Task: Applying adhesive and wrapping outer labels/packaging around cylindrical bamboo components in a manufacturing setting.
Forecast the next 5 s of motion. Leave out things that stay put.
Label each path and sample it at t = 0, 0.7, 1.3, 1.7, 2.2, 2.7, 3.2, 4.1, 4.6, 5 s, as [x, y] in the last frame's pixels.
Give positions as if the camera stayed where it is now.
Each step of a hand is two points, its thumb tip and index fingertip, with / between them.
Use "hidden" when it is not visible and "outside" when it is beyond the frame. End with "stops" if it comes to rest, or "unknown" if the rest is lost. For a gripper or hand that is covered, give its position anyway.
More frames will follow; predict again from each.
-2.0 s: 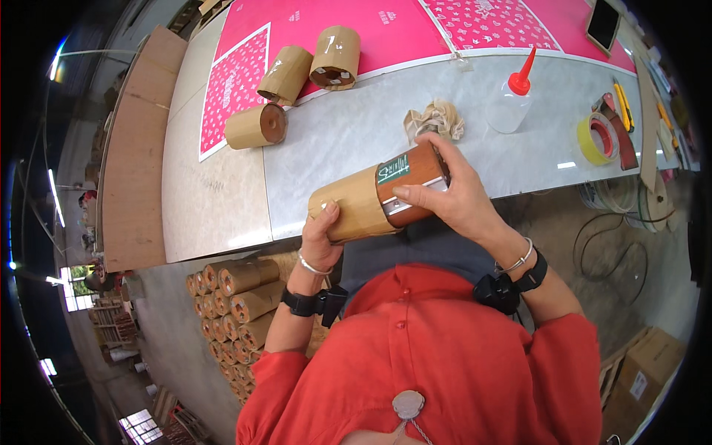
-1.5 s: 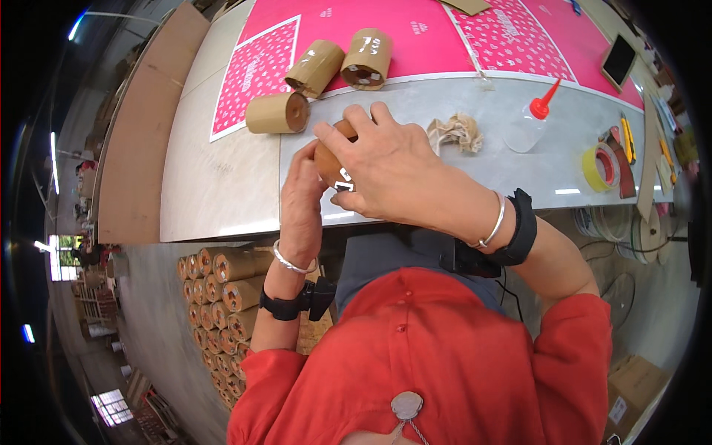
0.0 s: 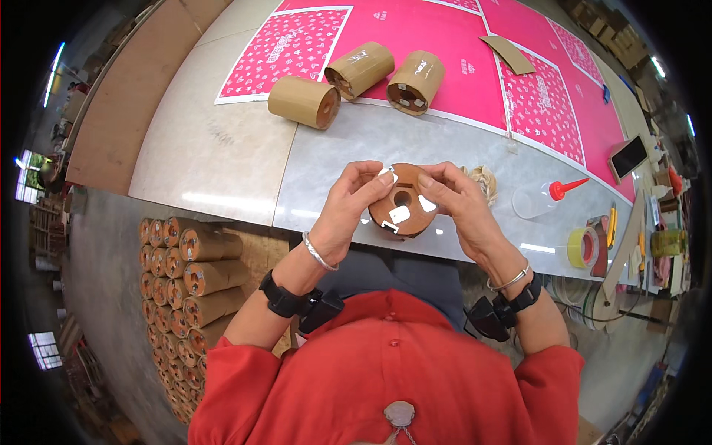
brown wooden cylinder with metal strips: [403, 200] [410, 211] [299, 279] [257, 356] [239, 393] hidden hidden hidden hidden hidden
cardboard sleeve: [407, 235] [411, 243] [300, 299] [265, 393] [250, 388] hidden hidden hidden hidden hidden
brown wooden cylinder with metal strips: [407, 98] [407, 98] [407, 98] [407, 98] [407, 98] [407, 98] [408, 118] [409, 179] [417, 194] [417, 194]
cardboard sleeve: [417, 79] [417, 79] [417, 79] [417, 79] [417, 79] [417, 79] [423, 77] [399, 200] [400, 201] [422, 162]
left hand: [386, 173]/[384, 169] [408, 258]/[386, 189] [323, 331]/[292, 283] [276, 394]/[266, 398] [247, 385]/[233, 396] [268, 324]/[256, 313] [435, 97]/[393, 71] [386, 175]/[363, 182] [389, 142]/[363, 155] [389, 154]/[367, 164]
right hand: [422, 176]/[417, 174] [429, 192]/[422, 185] [358, 264]/[342, 253] [359, 279]/[357, 260] [387, 258]/[386, 246] [414, 243]/[410, 235] [442, 247]/[432, 241] [424, 187]/[430, 167] [430, 177]/[432, 164] [452, 177]/[452, 147]

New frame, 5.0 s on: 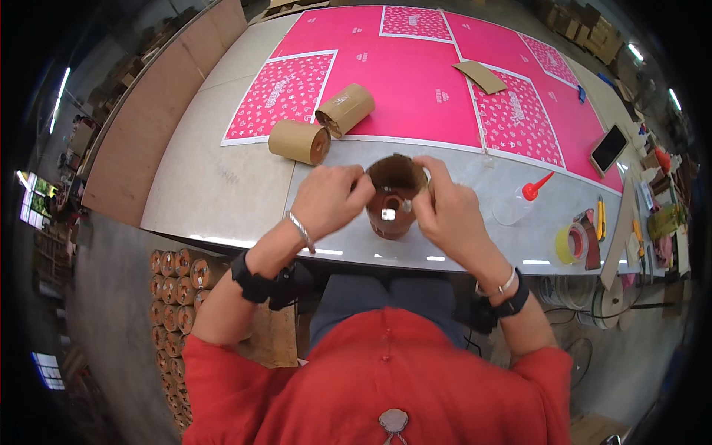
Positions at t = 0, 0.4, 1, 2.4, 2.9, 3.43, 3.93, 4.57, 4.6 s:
cardboard sleeve: [396, 184] [429, 130] [421, 151] stops
crumpled beige cloth: [455, 205] [455, 205] [450, 201] [445, 215] [376, 200] [369, 183] [418, 192] [463, 250] [463, 251]
left hand: [369, 181]/[352, 192] [373, 201]/[354, 157] [392, 233]/[377, 180] [408, 240]/[380, 189] [408, 234]/[380, 191] [412, 236]/[383, 195] [412, 235]/[385, 191] [409, 241]/[378, 194] [409, 242]/[377, 195]
right hand: [423, 193]/[422, 168] [466, 123]/[461, 108] [451, 200]/[464, 187] [448, 219]/[446, 199] [391, 206]/[387, 195] [377, 193]/[378, 182] [436, 196]/[431, 189] [468, 252]/[470, 238] [468, 254]/[471, 238]

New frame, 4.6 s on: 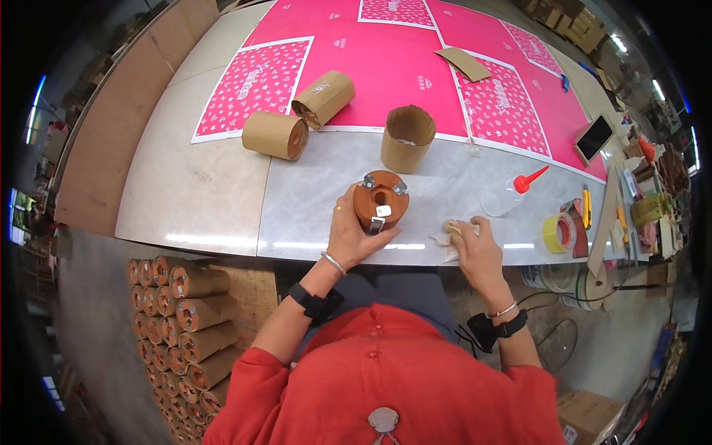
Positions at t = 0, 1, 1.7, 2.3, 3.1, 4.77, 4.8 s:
brown wooden cylinder with metal strips: [380, 200] [375, 203] [397, 205] [391, 213] [395, 226] [417, 217] [418, 217]
crumpled beige cloth: [452, 237] [414, 200] [348, 227] [408, 173] [403, 182] [350, 223] [350, 224]
left hand: [396, 231]/[360, 182] [379, 235]/[344, 195] [387, 248]/[374, 205] [387, 241]/[365, 200] [397, 252]/[378, 209] [399, 261]/[384, 215] [396, 261]/[385, 218]
right hand: [456, 239]/[459, 223] [425, 216]/[424, 202] [359, 230]/[361, 226] [413, 189]/[414, 178] [406, 205]/[415, 196] [391, 217]/[394, 214] [383, 221]/[386, 217]

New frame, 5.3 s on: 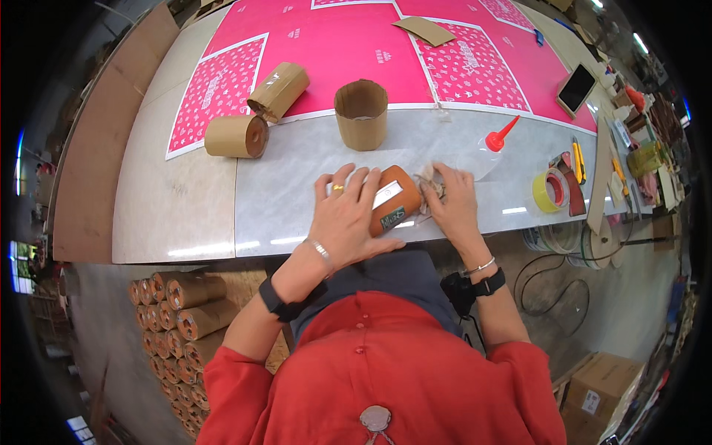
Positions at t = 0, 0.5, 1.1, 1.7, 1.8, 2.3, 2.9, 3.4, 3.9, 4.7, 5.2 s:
brown wooden cylinder with metal strips: [390, 199] [359, 197] [364, 201] [364, 195] [360, 203] [363, 194] [426, 193] [400, 204] [403, 216] stops
cardboard sleeve: [362, 115] [362, 115] [362, 115] [362, 115] [362, 115] [362, 115] [359, 116] [321, 194] [326, 212] [324, 231] [325, 229]
crumpled beige cloth: [429, 185] [447, 212] [366, 194] [354, 215] [358, 188] [428, 170] stops
left hand: [397, 240]/[374, 167] [373, 226]/[339, 168] [386, 229]/[354, 178] [387, 231]/[354, 180] [386, 226]/[353, 175] [378, 221]/[353, 172] [356, 141]/[357, 111] [293, 182]/[305, 174] [296, 205]/[309, 193] [317, 238]/[319, 214] [322, 242]/[322, 216]
right hand: [430, 185]/[432, 173] [446, 215]/[446, 198] [372, 198]/[370, 188] [363, 215]/[363, 211] [359, 187]/[364, 179] [419, 196]/[424, 165] [460, 201]/[442, 179] [419, 215]/[419, 180] [420, 215]/[419, 181] [417, 206]/[412, 188] [404, 219]/[409, 189]

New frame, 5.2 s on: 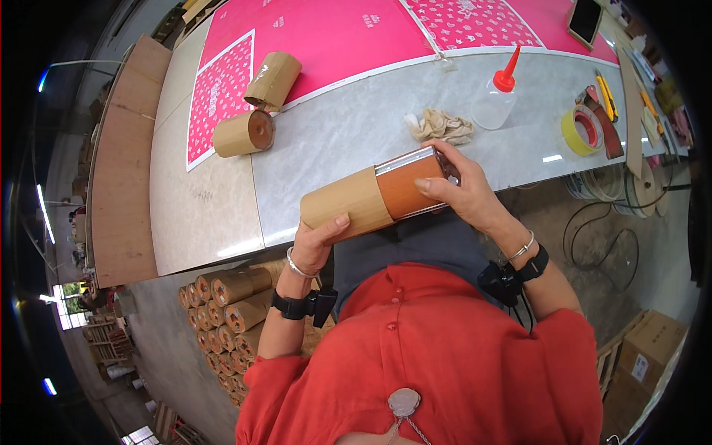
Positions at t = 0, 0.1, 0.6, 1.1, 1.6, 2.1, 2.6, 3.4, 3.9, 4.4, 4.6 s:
brown wooden cylinder with metal strips: [414, 182] [413, 189] [350, 153] [329, 167] [345, 177] [333, 195] [304, 434] stops
cardboard sleeve: [344, 206] [344, 209] [366, 200] [353, 205] [365, 201] [357, 197] [309, 423] [315, 417] stops
left hand: [342, 220]/[340, 193] [337, 217]/[338, 191] [310, 177]/[314, 161] [322, 164]/[326, 146] [347, 178]/[343, 164] [391, 204]/[336, 168] [328, 402]/[316, 409] [318, 402]/[318, 415] [346, 388]/[349, 389] [283, 305]/[273, 288] [260, 224]/[238, 206]
right hand: [418, 183]/[424, 150] [419, 188]/[422, 155] [352, 171]/[362, 118] [365, 135]/[367, 131] [372, 158]/[376, 149] [364, 159]/[359, 151] [331, 237]/[336, 232] [366, 207]/[369, 204] [388, 167]/[389, 163] [432, 141]/[428, 144] [438, 160]/[435, 160]

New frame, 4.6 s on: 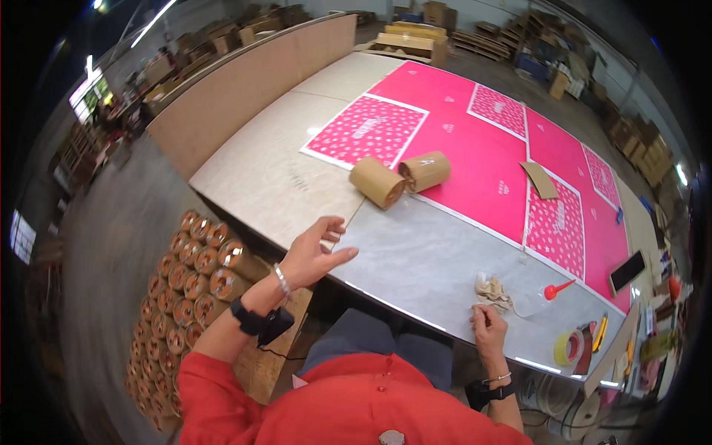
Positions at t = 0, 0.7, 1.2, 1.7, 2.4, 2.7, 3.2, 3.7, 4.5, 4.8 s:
brown wooden cylinder with metal strips: [394, 195] [391, 204] [459, 256] [469, 257] [441, 273] [436, 276] [439, 276] [440, 278] [447, 270] [453, 275]
cardboard sleeve: [375, 181] [375, 193] [448, 273] [454, 279] [427, 287] [426, 291] [429, 291] [444, 269] [456, 257] [462, 259]
left hand: [354, 253]/[340, 222] [387, 213]/[353, 169] [443, 298]/[466, 286] [454, 262]/[444, 256] [423, 257]/[414, 262] [425, 259]/[415, 271] [423, 261]/[413, 267] [425, 255]/[413, 259] [441, 304]/[441, 254] [448, 303]/[447, 262]
right hand: [476, 310]/[474, 308] [473, 319]/[473, 315] [486, 254]/[481, 256] [484, 257]/[486, 261] [466, 270]/[465, 261] [438, 267]/[441, 244] [445, 258]/[446, 249] [469, 270]/[472, 270] [484, 256]/[488, 256] [491, 258]/[495, 259]

